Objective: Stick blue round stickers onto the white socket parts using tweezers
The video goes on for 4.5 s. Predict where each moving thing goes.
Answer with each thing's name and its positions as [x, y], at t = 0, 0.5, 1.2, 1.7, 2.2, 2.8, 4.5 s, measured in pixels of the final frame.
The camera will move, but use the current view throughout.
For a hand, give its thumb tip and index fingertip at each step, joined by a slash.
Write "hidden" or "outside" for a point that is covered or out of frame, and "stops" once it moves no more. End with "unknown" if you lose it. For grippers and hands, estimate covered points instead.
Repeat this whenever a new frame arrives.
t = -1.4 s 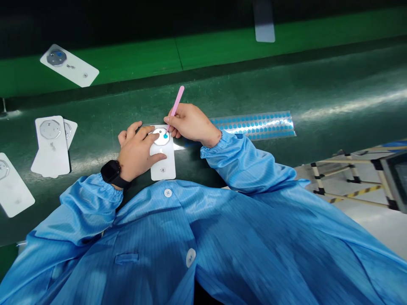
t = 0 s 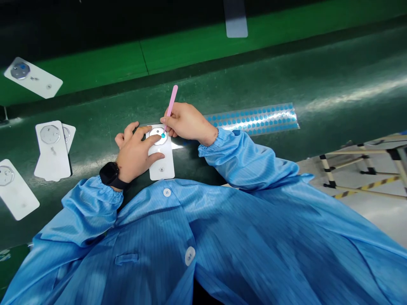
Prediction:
pink tweezers: [170, 105] [173, 102] [184, 108] [167, 152] [164, 152] [165, 147] [158, 79]
white plate with round ring: [161, 152] [163, 152] [163, 151] [159, 151] [160, 150] [160, 154] [69, 57]
white plate with round ring: [235, 17] [235, 17] [235, 17] [235, 17] [235, 17] [235, 17] [133, 111]
left hand: [159, 153]/[159, 140] [156, 153]/[159, 140] [156, 153]/[157, 138] [161, 156]/[156, 137] [161, 156]/[155, 140] [160, 156]/[157, 133] unknown
right hand: [159, 120]/[163, 123] [159, 116]/[163, 120] [172, 120]/[166, 123] [170, 148]/[164, 134] [171, 149]/[163, 139] [166, 146]/[164, 137] [157, 98]/[144, 91]

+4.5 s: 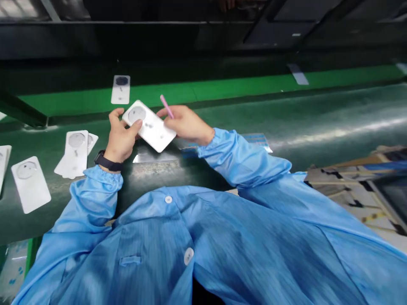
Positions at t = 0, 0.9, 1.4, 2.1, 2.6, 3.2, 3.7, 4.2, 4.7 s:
pink tweezers: [167, 108] [194, 132] [194, 130] [183, 132] [182, 133] [182, 133] [181, 132] [180, 132] [185, 129]
white plate with round ring: [149, 126] [166, 167] stops
blue round sticker: hidden hidden [181, 152] [171, 154] [171, 154] [171, 154] [171, 154] [170, 153] hidden
right hand: [165, 121]/[156, 115] [183, 141]/[186, 141] [177, 136]/[184, 139] [172, 141]/[175, 143] [171, 141]/[174, 143] [170, 141]/[174, 144] [169, 142]/[174, 144] [168, 141]/[173, 143] [170, 137]/[176, 135]

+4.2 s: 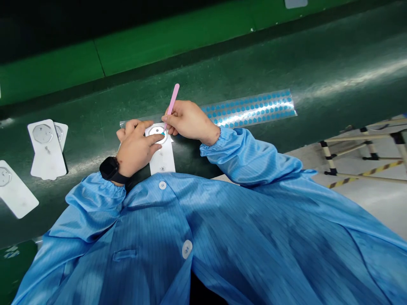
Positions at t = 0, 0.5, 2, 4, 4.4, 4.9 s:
pink tweezers: [172, 104] [177, 99] [173, 99] [194, 77] [182, 99] [174, 110]
white plate with round ring: [160, 149] [159, 148] [157, 148] [66, 60] stops
white plate with round ring: [47, 148] [47, 148] [47, 148] hidden [139, 145] [143, 154]
right hand: [158, 119]/[165, 120] [159, 113]/[166, 110] [161, 112]/[165, 114] [171, 92]/[182, 94] [169, 111]/[174, 112] [163, 123]/[165, 125]

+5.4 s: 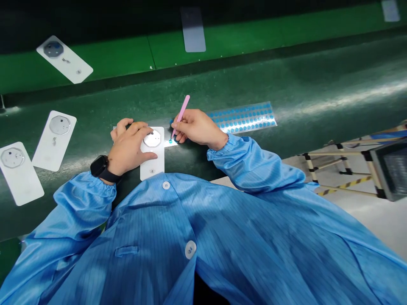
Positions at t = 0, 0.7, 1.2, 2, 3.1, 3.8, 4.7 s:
pink tweezers: [181, 114] [171, 108] [170, 110] [169, 110] [171, 106] stops
blue round sticker: [170, 141] [160, 139] [158, 139] [158, 138] hidden [154, 136] [148, 129]
left hand: [154, 155]/[152, 134] [155, 157]/[152, 136] [156, 156]/[152, 136] [155, 156]/[154, 141] [153, 155]/[156, 143] [151, 154]/[152, 142] [150, 154]/[151, 142]
right hand: [170, 126]/[173, 127] [159, 119]/[162, 123] [158, 121]/[161, 125] [156, 122]/[160, 125] [154, 115]/[162, 116] [154, 114]/[159, 116] [154, 115]/[160, 119]

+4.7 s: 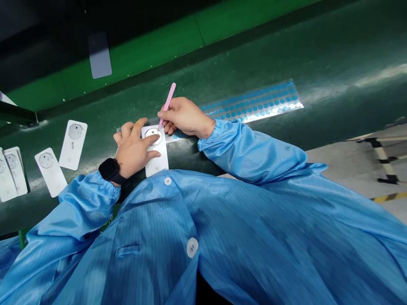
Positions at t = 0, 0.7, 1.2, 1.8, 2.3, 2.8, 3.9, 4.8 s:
pink tweezers: [167, 104] [176, 94] [176, 93] [190, 79] [185, 91] [182, 89] [167, 106] [167, 107]
white plate with round ring: [155, 151] [144, 140] [35, 66] stops
white plate with round ring: [99, 55] [99, 55] [77, 67] [55, 54] [149, 146] [154, 149] stops
blue round sticker: [151, 128] [145, 122] hidden hidden hidden hidden hidden hidden
left hand: [156, 153]/[157, 140] [143, 132]/[145, 119] [88, 73]/[75, 68] [58, 67]/[58, 66] [147, 154]/[147, 150] [153, 148]/[152, 136] [159, 152]/[157, 136] [159, 152]/[159, 137]
right hand: [156, 115]/[160, 117] [167, 97]/[171, 102] [162, 97]/[169, 103] [170, 89]/[179, 95] [173, 104]/[175, 106] [172, 102]/[174, 101] [159, 119]/[161, 123] [158, 119]/[161, 121]

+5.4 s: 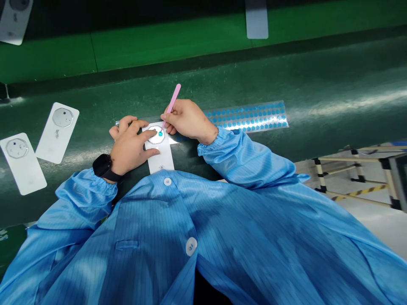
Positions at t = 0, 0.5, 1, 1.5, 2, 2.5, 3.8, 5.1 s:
pink tweezers: [171, 104] [170, 103] [174, 100] [174, 100] [173, 100] [181, 95] [167, 147] [198, 92]
white plate with round ring: [159, 148] [157, 149] [153, 149] [153, 148] [153, 148] [156, 149] [164, 148] [77, 28]
left hand: [155, 149]/[156, 135] [154, 149]/[158, 138] [153, 148]/[156, 137] [152, 148]/[156, 138] [152, 149]/[155, 136] [152, 150]/[152, 137] [159, 151]/[155, 134] [136, 21]/[120, 4]
right hand: [159, 117]/[164, 120] [158, 115]/[162, 118] [158, 109]/[161, 108] [157, 110]/[163, 109] [157, 110]/[161, 111] [171, 109]/[166, 118] [164, 144]/[161, 136] [181, 100]/[184, 99]

